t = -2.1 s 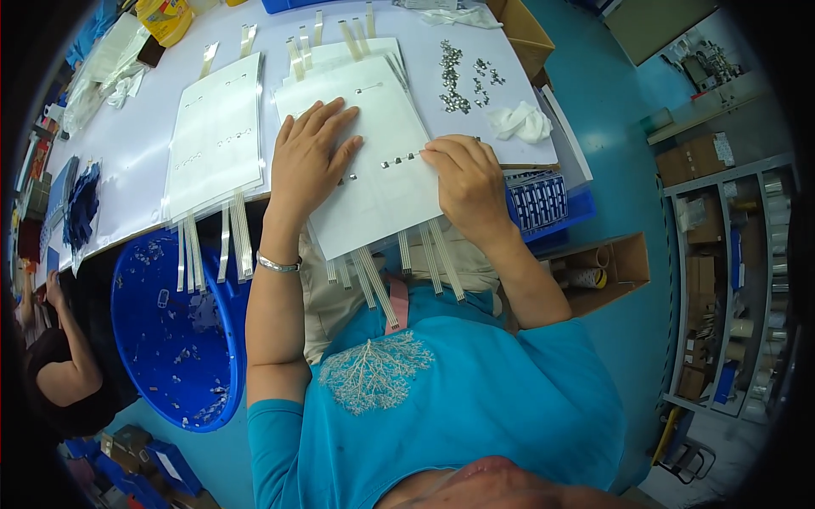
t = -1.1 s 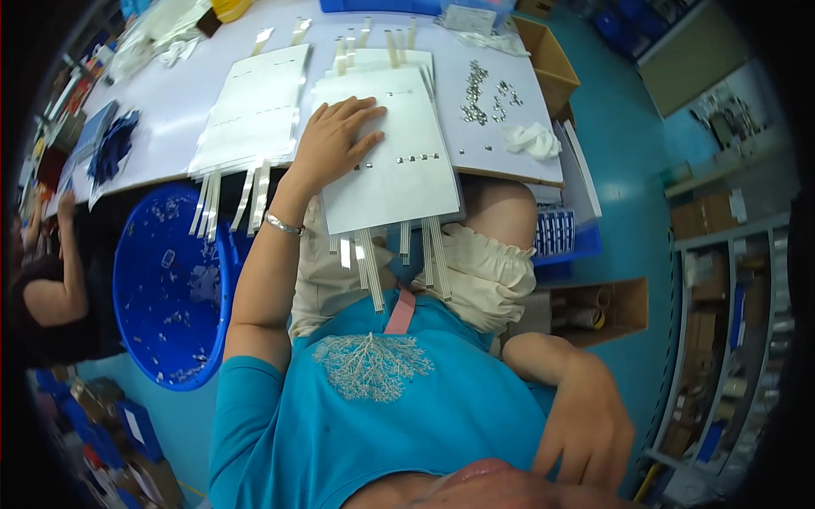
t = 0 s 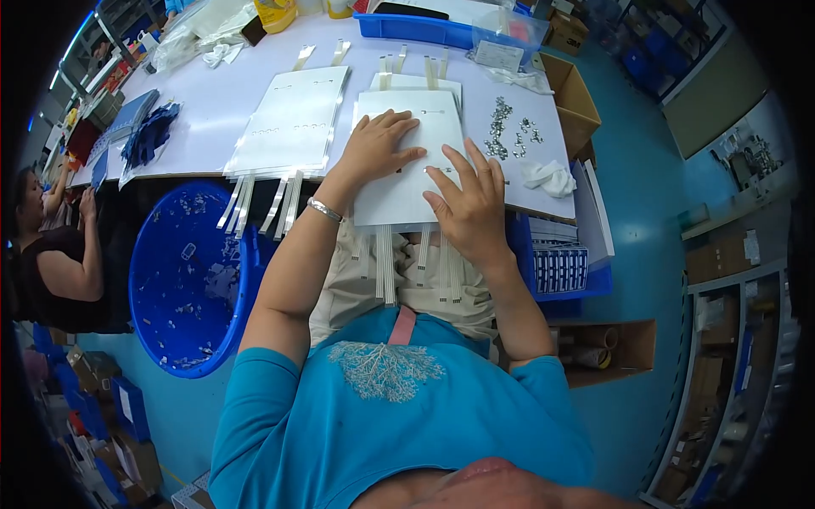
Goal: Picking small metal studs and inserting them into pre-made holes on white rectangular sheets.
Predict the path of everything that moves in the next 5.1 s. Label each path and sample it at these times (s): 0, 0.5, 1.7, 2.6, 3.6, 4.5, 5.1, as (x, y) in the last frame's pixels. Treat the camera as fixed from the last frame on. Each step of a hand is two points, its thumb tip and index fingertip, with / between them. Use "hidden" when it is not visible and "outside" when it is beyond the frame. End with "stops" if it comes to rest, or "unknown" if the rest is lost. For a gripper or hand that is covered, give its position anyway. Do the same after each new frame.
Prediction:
white sheet with studs and ribbon tails: (407, 155) (407, 155) (414, 173) (409, 187) stops
small metal stud: (481, 183) (481, 183) (481, 183) (483, 182) hidden hidden (438, 138)
left hand: (423, 154)/(412, 120) (427, 157)/(416, 122) (418, 178)/(412, 139) (416, 165)/(415, 135) (422, 169)/(419, 132) (428, 164)/(438, 139) (417, 164)/(431, 128)
right hand: (430, 194)/(433, 169) (429, 190)/(433, 165) (519, 206)/(522, 186) (489, 208)/(486, 190) (445, 158)/(446, 140) (530, 186)/(530, 172) (516, 200)/(518, 188)

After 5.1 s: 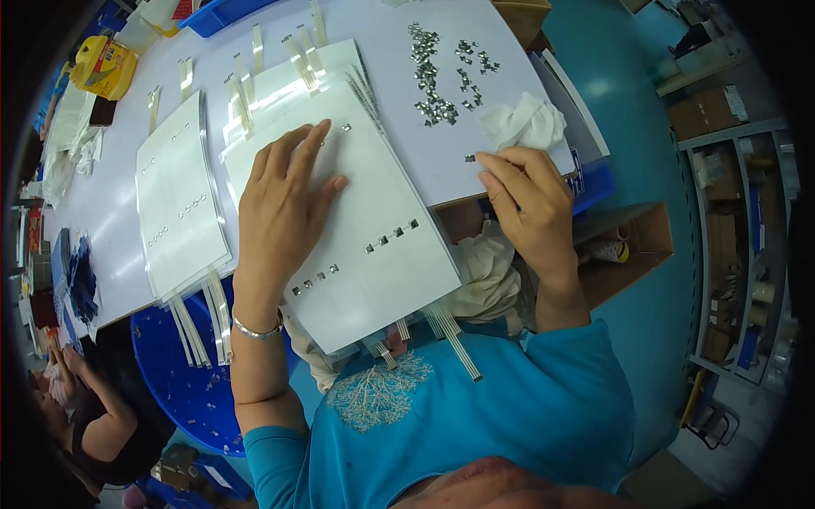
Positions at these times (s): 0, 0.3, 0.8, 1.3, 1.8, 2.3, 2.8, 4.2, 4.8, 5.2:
small metal stud: (470, 158) (470, 158) (470, 158) (470, 158) (470, 158) (470, 159) (470, 159) (263, 181) (253, 184) hidden
small metal stud: hidden hidden (481, 153) (289, 163) (283, 166) (278, 168) (273, 171) (273, 171) (273, 171) hidden
left hand: (337, 176)/(330, 121) (305, 211)/(290, 158) (303, 217)/(286, 180) (316, 216)/(282, 192) (315, 216)/(285, 191) (298, 201)/(277, 169) (286, 213)/(273, 184) (288, 213)/(260, 182) (262, 219)/(251, 196) (307, 311)/(301, 325)
right hand: (488, 169)/(485, 154) (484, 171)/(479, 157) (495, 170)/(494, 153) (338, 169)/(308, 152) (327, 184)/(294, 166) (472, 157)/(462, 133) (481, 169)/(474, 152) (470, 182)/(455, 161) (459, 260)/(469, 257) (453, 268)/(465, 272)

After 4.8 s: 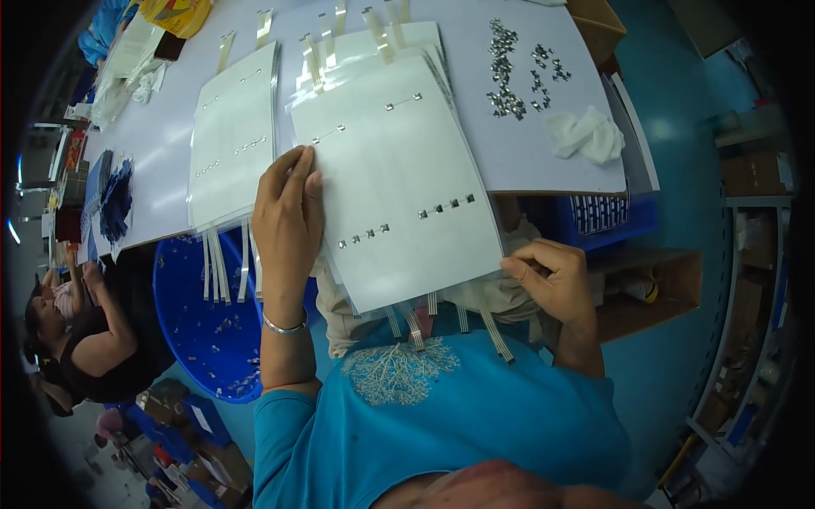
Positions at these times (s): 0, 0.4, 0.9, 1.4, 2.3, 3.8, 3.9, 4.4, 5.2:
white sheet with studs and ribbon tails: (392, 173) (395, 177) (397, 179) (391, 176) (239, 129) stops
white sheet with ribbon tails: hidden hidden hidden hidden (398, 165) (390, 133) stops
left hand: (317, 175)/(311, 151) (340, 275)/(330, 286) (368, 302)/(363, 320) (341, 305)/(362, 300) (190, 214)/(205, 193) (428, 247)/(436, 181) (434, 244)/(438, 175) (443, 367)/(477, 307) (453, 234)/(463, 234)
right hand: (500, 259)/(510, 259) (492, 265)/(503, 273) (502, 249)/(514, 267) (514, 251)/(517, 262) (522, 233)/(520, 232) (522, 201)/(525, 194) (560, 185)/(563, 177) (583, 183)/(594, 189) (584, 60)/(575, 46)

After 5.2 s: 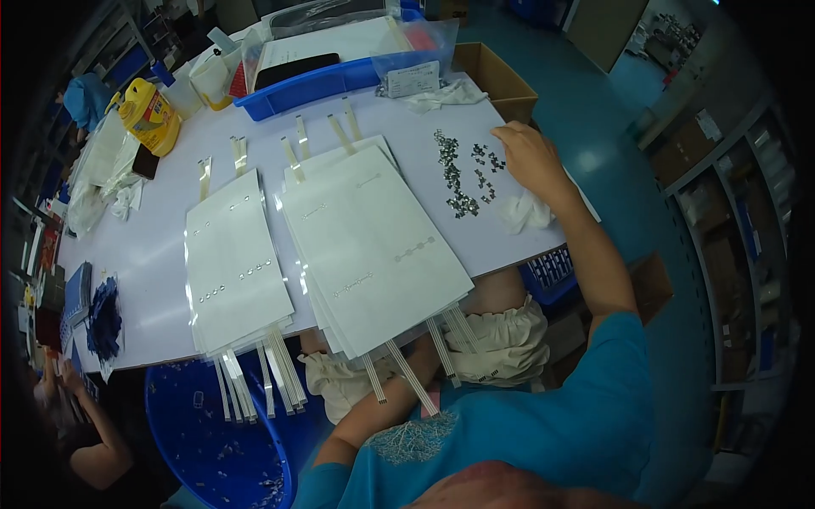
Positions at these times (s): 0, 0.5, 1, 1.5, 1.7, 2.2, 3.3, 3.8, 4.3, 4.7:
pile of small metal studs: (463, 174) (458, 175) (464, 189) (456, 186) (460, 196) stops
left hand: (431, 325)/(439, 322) (433, 373)/(439, 370) (409, 404)/(412, 396) (412, 404)/(411, 395) (411, 403)/(413, 393) (408, 404)/(409, 395) (399, 401)/(405, 391) (361, 380)/(362, 369) (364, 388)/(363, 377) (394, 393)/(393, 384)
right hand: (505, 140)/(495, 131) (481, 159)/(460, 146) (475, 168)/(447, 154) (480, 162)/(455, 150) (481, 182)/(455, 173) (470, 174)/(461, 164) (459, 186)/(456, 181) (462, 186)/(461, 181) (466, 187)/(464, 182) (456, 171)/(454, 168)

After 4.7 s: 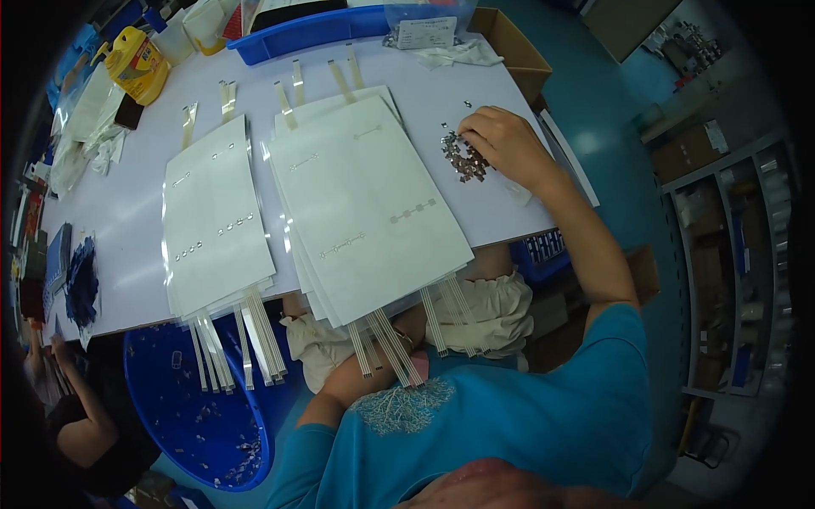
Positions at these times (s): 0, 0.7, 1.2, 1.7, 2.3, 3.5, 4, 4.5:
left hand: (376, 361)/(376, 351) (397, 361)/(394, 352) (410, 361)/(403, 354) (419, 344)/(423, 348) (428, 316)/(434, 318) (388, 406)/(381, 397) (352, 291)/(342, 249) (359, 298)/(338, 267)
right hand: (465, 134)/(463, 130) (479, 175)/(474, 172) (493, 187)/(491, 182) (491, 191)/(489, 183) (490, 199)/(496, 192) (535, 204)/(538, 186) (497, 220)/(494, 202) (430, 248)/(416, 221)

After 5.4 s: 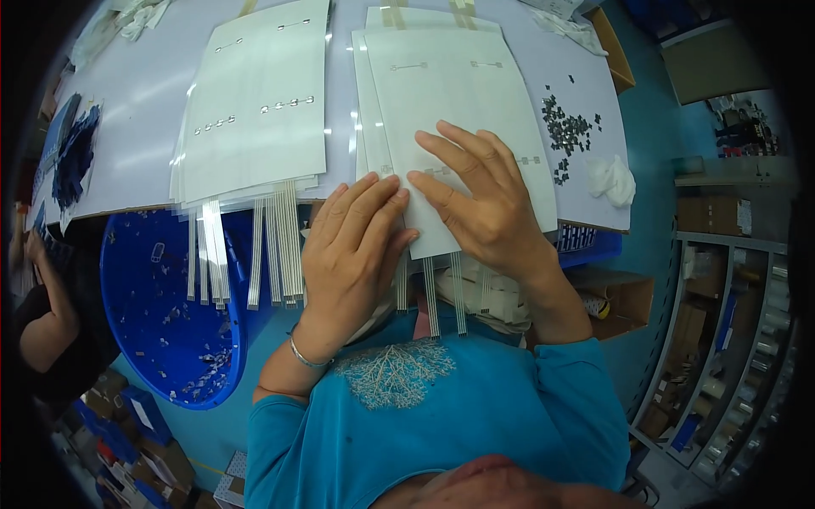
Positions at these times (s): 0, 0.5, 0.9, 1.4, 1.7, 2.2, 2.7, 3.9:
small metal stud: hidden hidden (566, 180) (566, 180) (566, 180) (562, 180) (427, 178) hidden
left hand: (408, 229)/(402, 192) (411, 209)/(410, 164) (385, 209)/(388, 178) (377, 205)/(386, 177) (385, 205)/(389, 174) (395, 208)/(397, 182) (409, 214)/(398, 169) (408, 211)/(411, 167)
right hand: (439, 193)/(424, 177) (451, 180)/(441, 153) (562, 193)/(568, 175) (562, 197)/(565, 180) (567, 198)/(569, 182) (557, 207)/(560, 181) (436, 211)/(435, 178) (566, 179)/(569, 169)

